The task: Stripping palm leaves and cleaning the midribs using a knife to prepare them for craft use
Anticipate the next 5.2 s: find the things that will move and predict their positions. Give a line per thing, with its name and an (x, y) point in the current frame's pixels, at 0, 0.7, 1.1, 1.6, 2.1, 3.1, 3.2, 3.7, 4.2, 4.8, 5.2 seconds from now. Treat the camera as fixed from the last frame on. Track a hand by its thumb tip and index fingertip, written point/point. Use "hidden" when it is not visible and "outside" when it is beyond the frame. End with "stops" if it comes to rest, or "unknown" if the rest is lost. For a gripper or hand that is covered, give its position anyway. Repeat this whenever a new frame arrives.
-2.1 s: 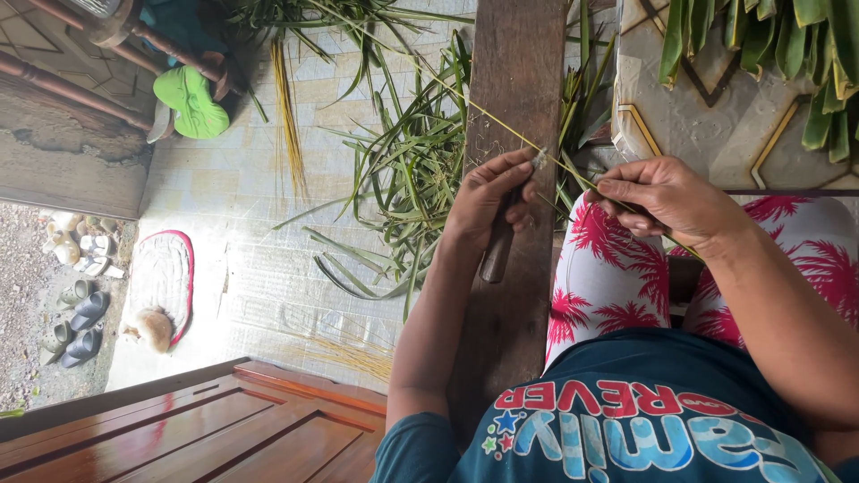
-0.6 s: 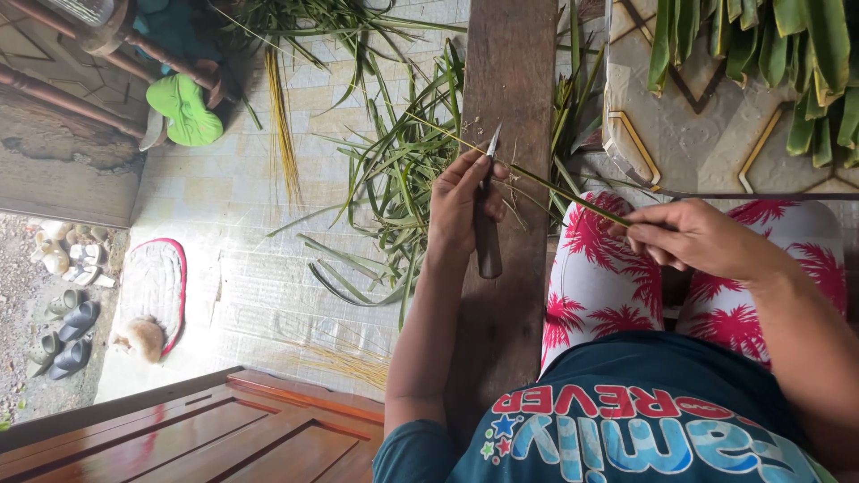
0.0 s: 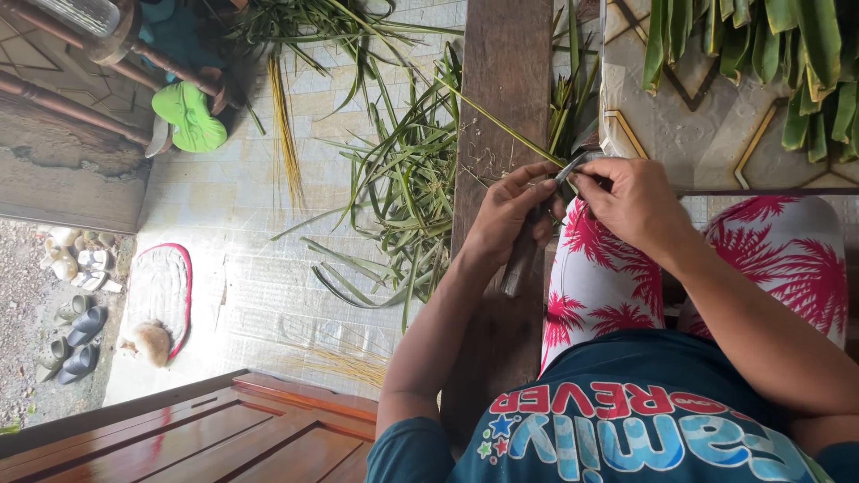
small knife with wooden handle: (536, 225) (530, 227) (525, 223) (496, 215) (466, 208) (563, 216) (562, 218) (542, 217) (481, 185) (556, 219) (548, 215)
thin palm leaf midrib: (517, 136) (515, 131) (507, 136) (491, 143) (490, 161) (539, 88) (536, 95) (517, 114) (507, 140) (521, 113) (512, 114)
left hand: (552, 184)/(558, 165) (546, 180)/(552, 168) (539, 179)/(546, 171) (507, 172)/(512, 163) (460, 164)/(465, 151) (582, 172)/(596, 154) (581, 178)/(593, 161) (564, 176)/(575, 165) (468, 143)/(464, 125) (572, 179)/(581, 159) (561, 171)/(569, 158)
right hand: (575, 180)/(574, 183) (567, 176)/(570, 176) (559, 181)/(561, 181) (580, 204)/(578, 202) (597, 228)/(595, 223) (609, 165)/(607, 164) (606, 167)/(604, 171) (596, 182)/(592, 175) (626, 208)/(624, 202) (598, 164)/(597, 159) (583, 159)/(585, 162)

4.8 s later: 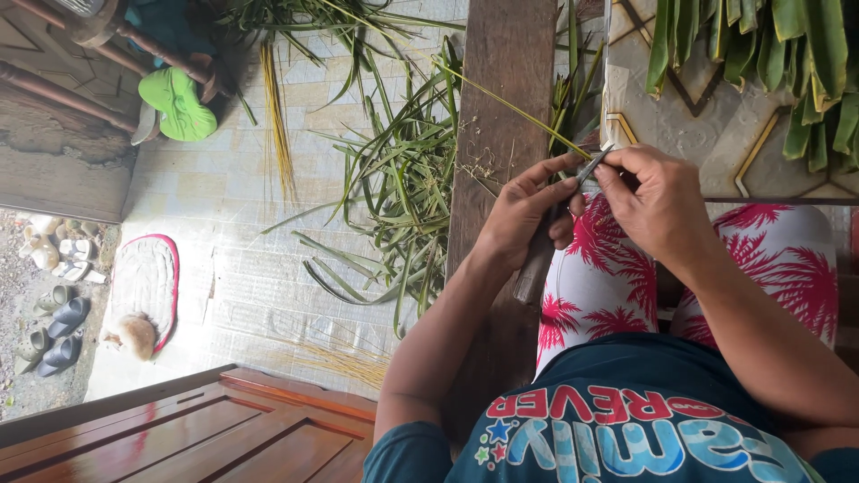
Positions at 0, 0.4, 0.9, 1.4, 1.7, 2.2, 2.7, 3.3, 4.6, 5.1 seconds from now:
small knife with wooden handle: (556, 223) (547, 218) (515, 208) (499, 203) (490, 199) (389, 182) (540, 222) (530, 182) (579, 184) (551, 179)
thin palm leaf midrib: (523, 114) (513, 115) (488, 118) (486, 125) (486, 130) (494, 145) (491, 106) (521, 90) (552, 87) (554, 103)
left hand: (573, 184)/(582, 163) (562, 174)/(569, 162) (529, 161)/(536, 151) (512, 158)/(518, 150) (500, 156)/(506, 147) (380, 144)/(379, 130) (561, 185)/(575, 165) (554, 144)/(564, 130) (607, 139)/(614, 120) (570, 136)/(577, 119)
right hand: (599, 169)/(599, 163) (584, 163)/(586, 166) (583, 177)/(579, 180) (592, 199)/(589, 188) (592, 206)/(590, 195) (623, 214)/(621, 198) (599, 177)/(600, 170) (620, 167)/(617, 161) (635, 129)/(638, 129) (646, 152)/(647, 147)

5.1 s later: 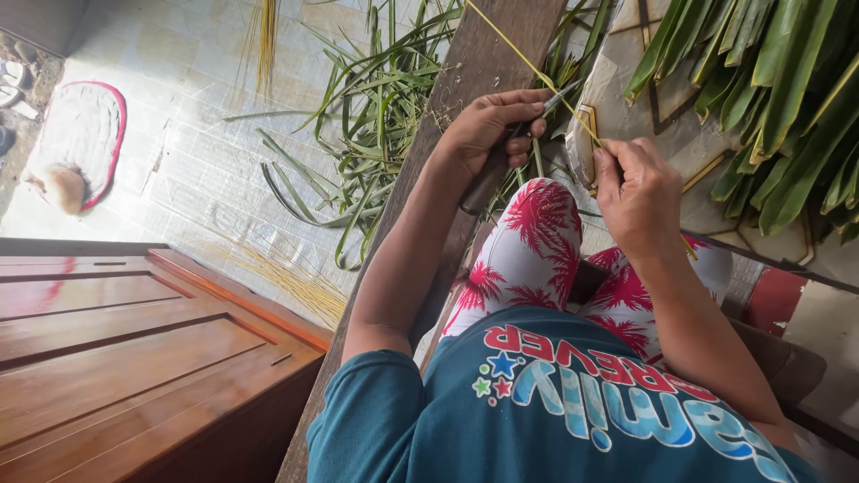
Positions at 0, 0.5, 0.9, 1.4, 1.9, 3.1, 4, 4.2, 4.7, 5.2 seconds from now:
small knife with wooden handle: (509, 148) (465, 120) (508, 145) (520, 157) (459, 116) (466, 124) (529, 171) (522, 165) (480, 142) (516, 160)
thin palm leaf midrib: (534, 70) (532, 89) (552, 60) (535, 69) (533, 90) (524, 96) (556, 59) (550, 62) (530, 84) (584, 80)
left hand: (539, 110)/(552, 96) (480, 71)/(489, 54) (534, 107)/(548, 90) (550, 118)/(562, 104) (470, 70)/(473, 56) (476, 76)/(482, 58) (567, 134)/(580, 122) (559, 129)/(570, 118) (504, 94)/(515, 78) (548, 120)/(566, 102)
right hand: (600, 149)/(602, 145) (606, 171)/(607, 161) (608, 143)/(605, 139) (591, 136)/(586, 138) (597, 157)/(590, 169) (594, 173)/(586, 189) (605, 131)/(593, 143) (601, 140)/(591, 152) (607, 177)/(597, 188) (614, 138)/(604, 148)

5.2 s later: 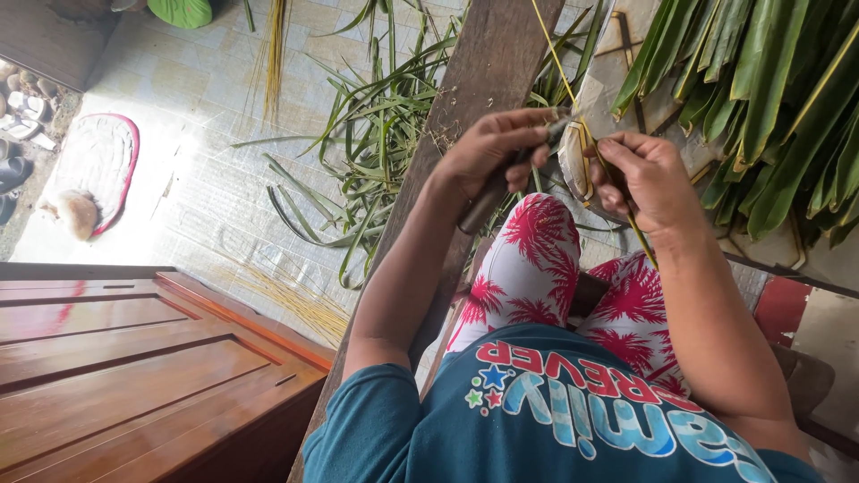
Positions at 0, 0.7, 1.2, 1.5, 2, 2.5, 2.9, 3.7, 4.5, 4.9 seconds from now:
small knife with wooden handle: (510, 170) (499, 168) (465, 148) (474, 150) (522, 181) (478, 155) (458, 142) (521, 176) (441, 128) (464, 135)
thin palm leaf midrib: (570, 94) (540, 102) (527, 115) (549, 100) (547, 87) (531, 106) (581, 105) (565, 101) (543, 135) (530, 137)
left hand: (538, 132)/(554, 115) (532, 129)/(544, 117) (486, 105)/(494, 98) (499, 108)/(512, 93) (556, 144)/(565, 135) (503, 109)/(514, 94) (477, 87)/(490, 72) (556, 135)/(566, 128) (443, 77)/(449, 56) (471, 106)/(460, 69)
right hand: (601, 146)/(592, 156) (584, 160)/(578, 173) (598, 189)/(589, 204) (605, 174)/(594, 186) (598, 156)/(590, 166) (612, 201)/(599, 210) (641, 210)/(625, 219) (605, 169)/(591, 175) (638, 248)/(624, 258) (626, 246)/(615, 252)

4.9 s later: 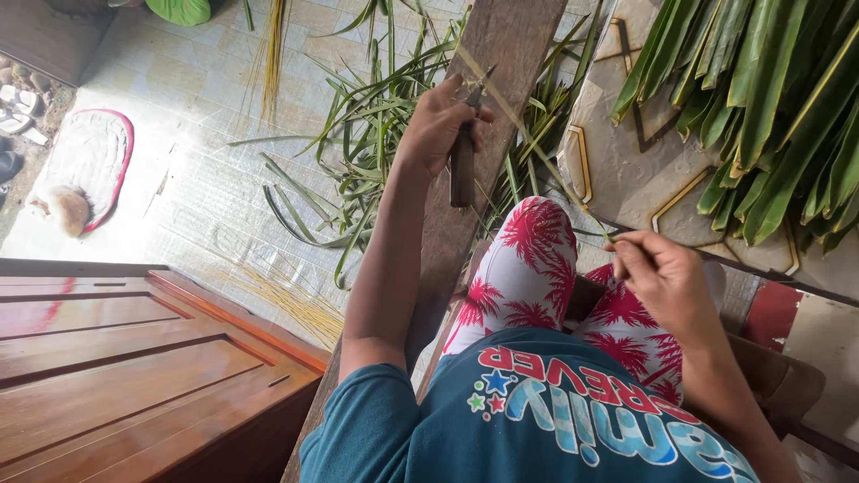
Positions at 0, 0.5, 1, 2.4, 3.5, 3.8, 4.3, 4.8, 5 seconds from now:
small knife with wooden handle: (464, 138) (462, 154) (519, 184) (529, 176) (517, 161) (501, 151) (476, 135) (509, 162) (528, 173)
thin palm leaf midrib: (530, 141) (602, 86) (533, 82) (524, 44) (501, 70) (491, 69) (489, 85) (513, 62) (519, 60)
left hand: (471, 110)/(461, 73) (487, 141)/(492, 146) (555, 142)/(572, 134) (550, 137)/(557, 117) (534, 120)/(538, 112) (518, 107)/(524, 101) (481, 91)/(487, 85) (530, 125)/(537, 111) (551, 132)/(555, 117)
right hand: (623, 251)/(612, 256) (662, 209)/(657, 205) (601, 187)/(596, 183) (553, 139)/(567, 140) (558, 132)/(559, 117) (555, 134)/(555, 113) (551, 136)/(548, 117) (557, 129)/(556, 122) (561, 135)/(561, 133)

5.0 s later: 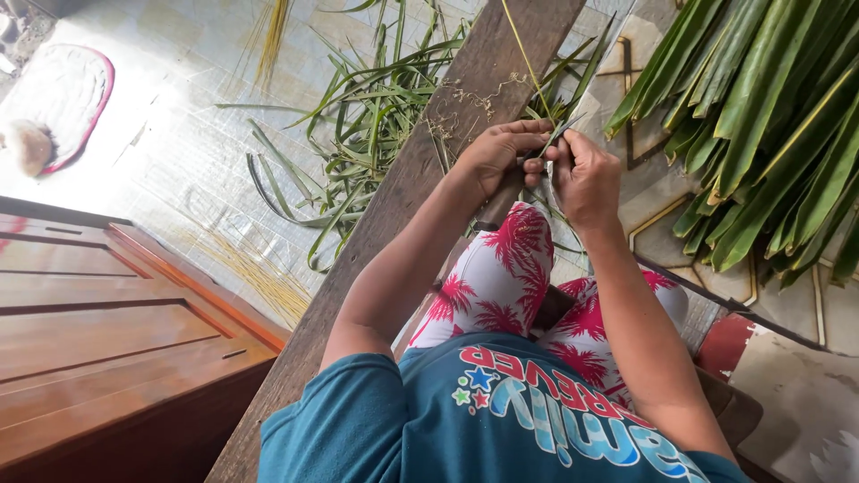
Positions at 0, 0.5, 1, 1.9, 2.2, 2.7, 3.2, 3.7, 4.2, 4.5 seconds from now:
small knife with wooden handle: (519, 174) (509, 167) (443, 114) (504, 164) (480, 142) (451, 124) (503, 166) (458, 129) (503, 163) (510, 166)
thin palm leaf midrib: (526, 62) (522, 56) (483, 80) (508, 58) (497, 65) (496, 65) (500, 63) (489, 71) stops
left hand: (548, 138)/(553, 123) (538, 130)/(544, 121) (448, 64)/(455, 53) (533, 128)/(541, 120) (498, 105)/(504, 95) (464, 77)/(472, 63) (531, 129)/(543, 116) (472, 88)/(477, 73) (529, 122)/(536, 113) (538, 129)/(545, 120)
right hand: (557, 142)/(556, 139) (554, 135)/(547, 139) (541, 149)/(538, 143) (555, 134)/(547, 139) (548, 141)/(542, 142) (554, 139)/(555, 129) (556, 131)/(554, 126) (550, 137)/(548, 131) (557, 132)/(558, 126) (558, 132)/(560, 127)

